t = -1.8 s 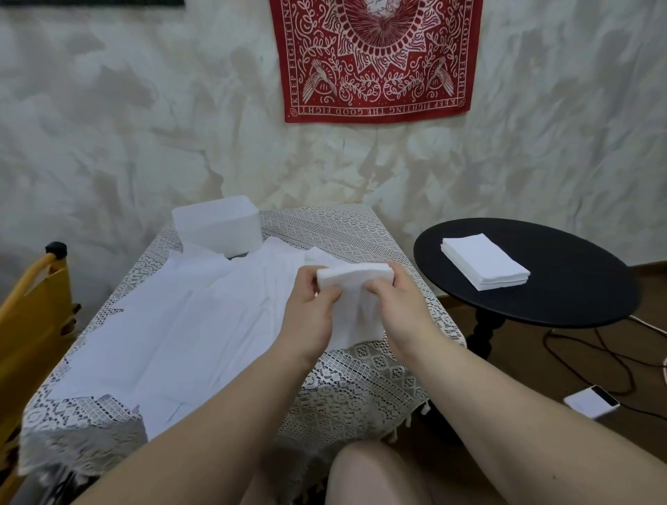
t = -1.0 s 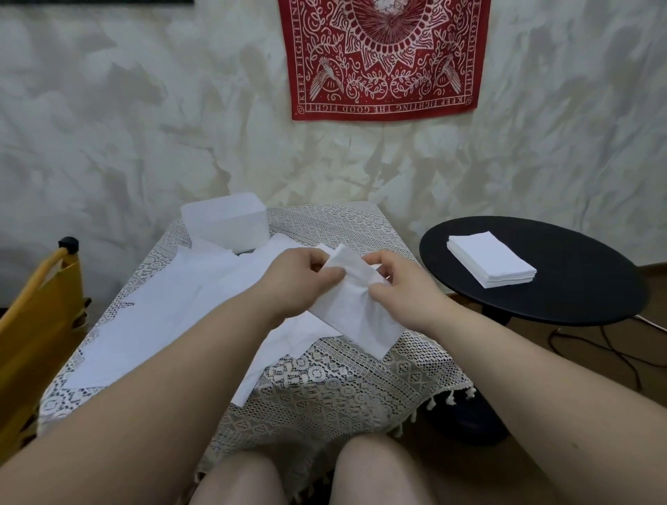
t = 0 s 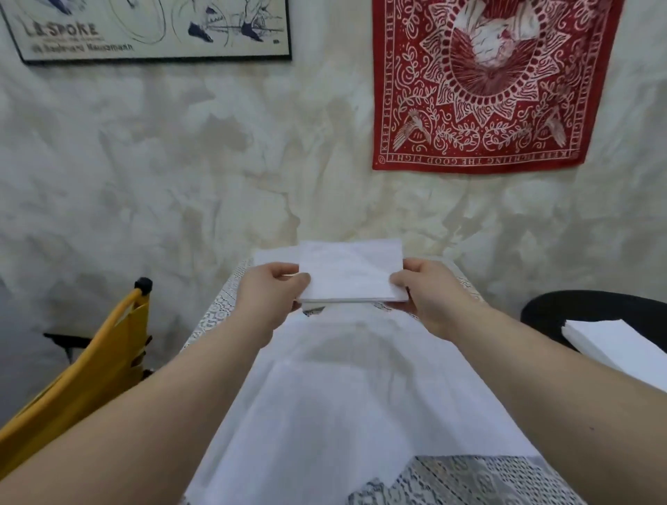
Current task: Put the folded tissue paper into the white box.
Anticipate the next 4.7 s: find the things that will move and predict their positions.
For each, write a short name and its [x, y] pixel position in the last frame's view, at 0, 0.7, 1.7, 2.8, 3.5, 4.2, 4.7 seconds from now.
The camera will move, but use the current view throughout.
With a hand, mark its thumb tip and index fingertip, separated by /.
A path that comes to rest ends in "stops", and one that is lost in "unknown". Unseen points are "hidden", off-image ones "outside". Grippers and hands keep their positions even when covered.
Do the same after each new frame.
white plastic box: [275, 256] [301, 279] [443, 289] [450, 294] stops
white tissue sheet: hidden [336, 276] [474, 298] [429, 415] hidden hidden hidden
white tissue sheet: hidden hidden hidden [435, 394] [455, 396] [474, 423] [475, 462]
left hand: [305, 273]/[300, 267] [261, 274]/[263, 288] [413, 272]/[416, 284] [407, 479]/[386, 409] [404, 453]/[391, 415] [438, 396]/[442, 398] outside
right hand: [391, 283]/[378, 271] [340, 266]/[340, 273] [491, 280]/[484, 274] [469, 447]/[460, 422] [498, 392]/[492, 374] [548, 417]/[550, 424] outside

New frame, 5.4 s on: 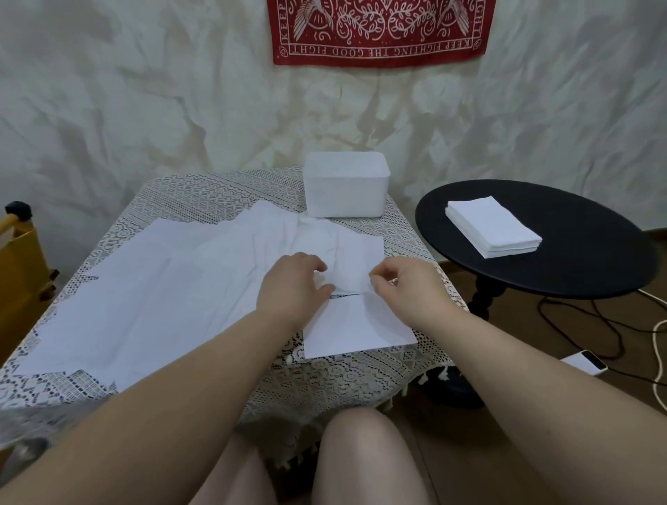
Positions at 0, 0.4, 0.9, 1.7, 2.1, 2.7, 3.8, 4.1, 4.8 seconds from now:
white tissue sheet: [349, 263] [343, 258] [329, 256] [351, 278] [351, 327] [353, 326] [351, 322] [353, 325] [354, 330]
left hand: [332, 280]/[323, 262] [312, 237]/[318, 239] [297, 221]/[309, 221] [307, 295]/[310, 292] [301, 351]/[303, 352] [309, 363]/[308, 357] [311, 352]/[305, 361] [318, 346]/[307, 351] [311, 282]/[305, 297]
right hand: [375, 275]/[369, 277] [373, 273]/[367, 277] [356, 233]/[352, 225] [404, 285]/[405, 284] [406, 334]/[405, 333] [408, 342]/[407, 342] [404, 331]/[404, 335] [395, 348]/[406, 352] [364, 294]/[368, 301]

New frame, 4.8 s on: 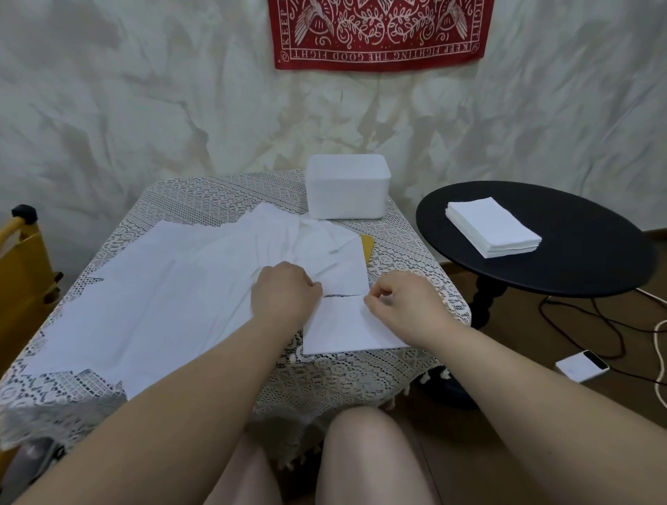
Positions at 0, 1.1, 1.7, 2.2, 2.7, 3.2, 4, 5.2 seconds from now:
white tissue sheet: [336, 268] [334, 279] [353, 298] [355, 322] [355, 322] [354, 320] [332, 330] [332, 330]
white tissue sheet: hidden hidden hidden hidden hidden hidden [256, 287] [271, 302]
left hand: [313, 282]/[307, 296] [304, 255]/[304, 258] [304, 319]/[307, 320] [306, 355]/[309, 354] [314, 354]/[310, 347] [314, 351]/[311, 345] [201, 302]/[192, 272] [239, 291]/[227, 271]
right hand: [365, 293]/[370, 300] [359, 264]/[360, 267] [414, 316]/[406, 312] [412, 342]/[408, 340] [401, 352]/[404, 345] [395, 351]/[396, 346] [268, 303]/[269, 276] [292, 261]/[286, 253]

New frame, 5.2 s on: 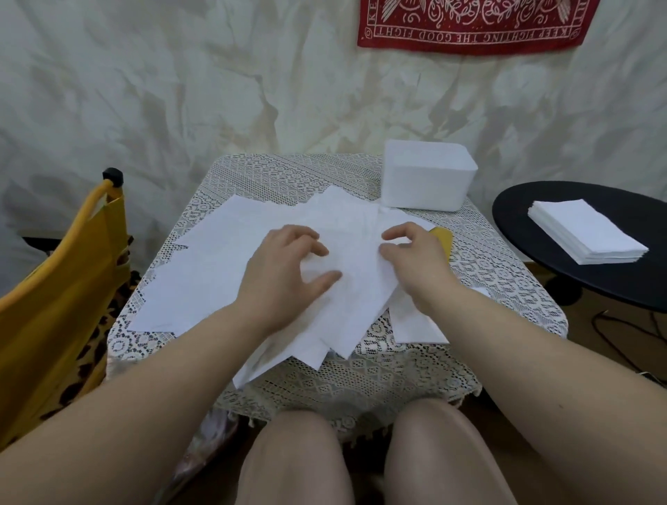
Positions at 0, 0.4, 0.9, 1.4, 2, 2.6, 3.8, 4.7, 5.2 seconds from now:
white tissue sheet: [360, 286] [367, 285] [348, 279] [340, 279] [439, 234] [455, 317] [463, 321] [467, 315] [525, 211]
left hand: [336, 272]/[322, 250] [361, 318]/[352, 260] [316, 281]/[306, 243] [312, 292]/[317, 273] [384, 260]/[386, 255] [403, 353]/[400, 332] [411, 341]/[395, 310] [422, 339]/[415, 316] [448, 205]/[446, 196]
right hand: [383, 247]/[379, 238] [410, 262]/[393, 249] [391, 264]/[400, 244] [373, 295]/[372, 290] [487, 247]/[478, 240] [504, 342]/[499, 332] [491, 347]/[499, 328] [495, 322]/[492, 321] [544, 220]/[540, 213]

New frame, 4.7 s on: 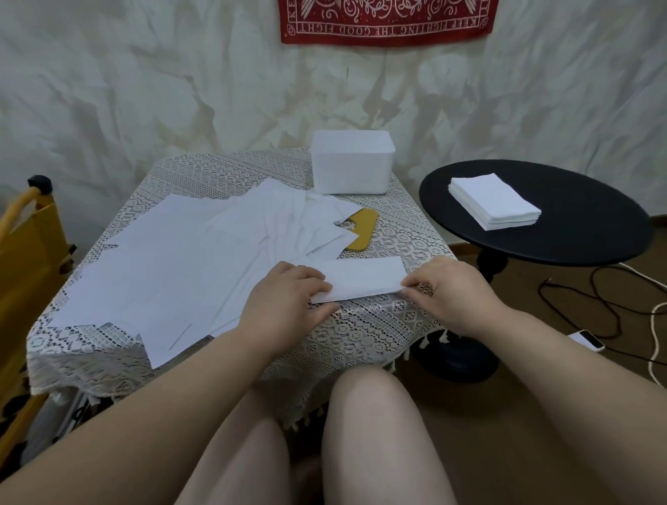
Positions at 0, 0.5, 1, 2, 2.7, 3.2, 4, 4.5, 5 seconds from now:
white tissue sheet: [356, 278] [387, 181] [385, 242] [376, 246] stops
white tissue sheet: hidden hidden hidden [262, 258] [262, 258] [234, 263] [263, 234] [261, 217] [248, 242]
left hand: [335, 308]/[330, 288] [342, 183]/[344, 175] [359, 257]/[348, 240] [251, 231]/[243, 212] [206, 234]/[208, 222] [216, 234]/[210, 220] [229, 225]/[234, 216] [277, 263]/[250, 198] [240, 230]/[221, 200]
right hand: [399, 286]/[399, 286] [429, 189]/[426, 184] [404, 265]/[416, 249] [278, 227]/[277, 213] [231, 233]/[233, 213] [239, 239]/[242, 244] [310, 203]/[292, 198] [303, 196]/[300, 194] [273, 233]/[267, 224]

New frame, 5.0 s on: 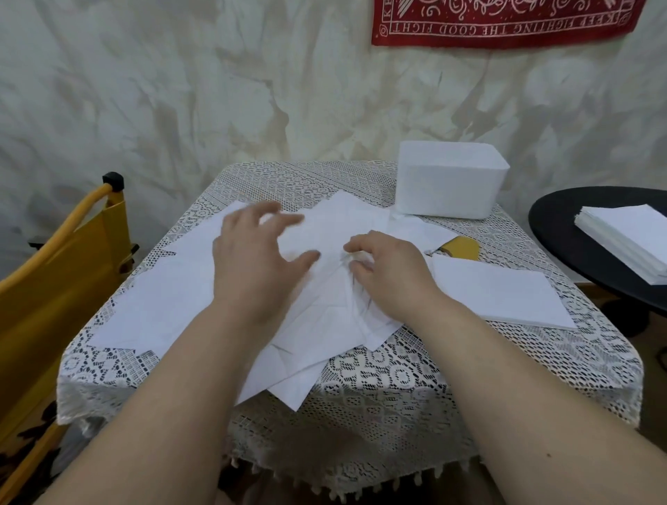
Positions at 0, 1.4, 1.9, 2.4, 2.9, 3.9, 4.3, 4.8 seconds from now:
white tissue sheet: [321, 266] [516, 283] [525, 298] [527, 300] [517, 299] stops
white tissue sheet: hidden hidden hidden hidden hidden [329, 305] [334, 303] [384, 263]
left hand: [315, 250]/[297, 211] [444, 284]/[455, 282] [455, 317]/[442, 286] [450, 308]/[441, 290] [455, 286]/[450, 269] [326, 276]/[302, 239] [324, 261]/[317, 266] [379, 282]/[374, 245]
right hand: [353, 257]/[344, 245] [555, 295]/[531, 291] [529, 326]/[549, 280] [533, 322]/[552, 305] [498, 314]/[500, 304] [353, 267]/[354, 240] [350, 263]/[346, 239] [406, 246]/[396, 237]

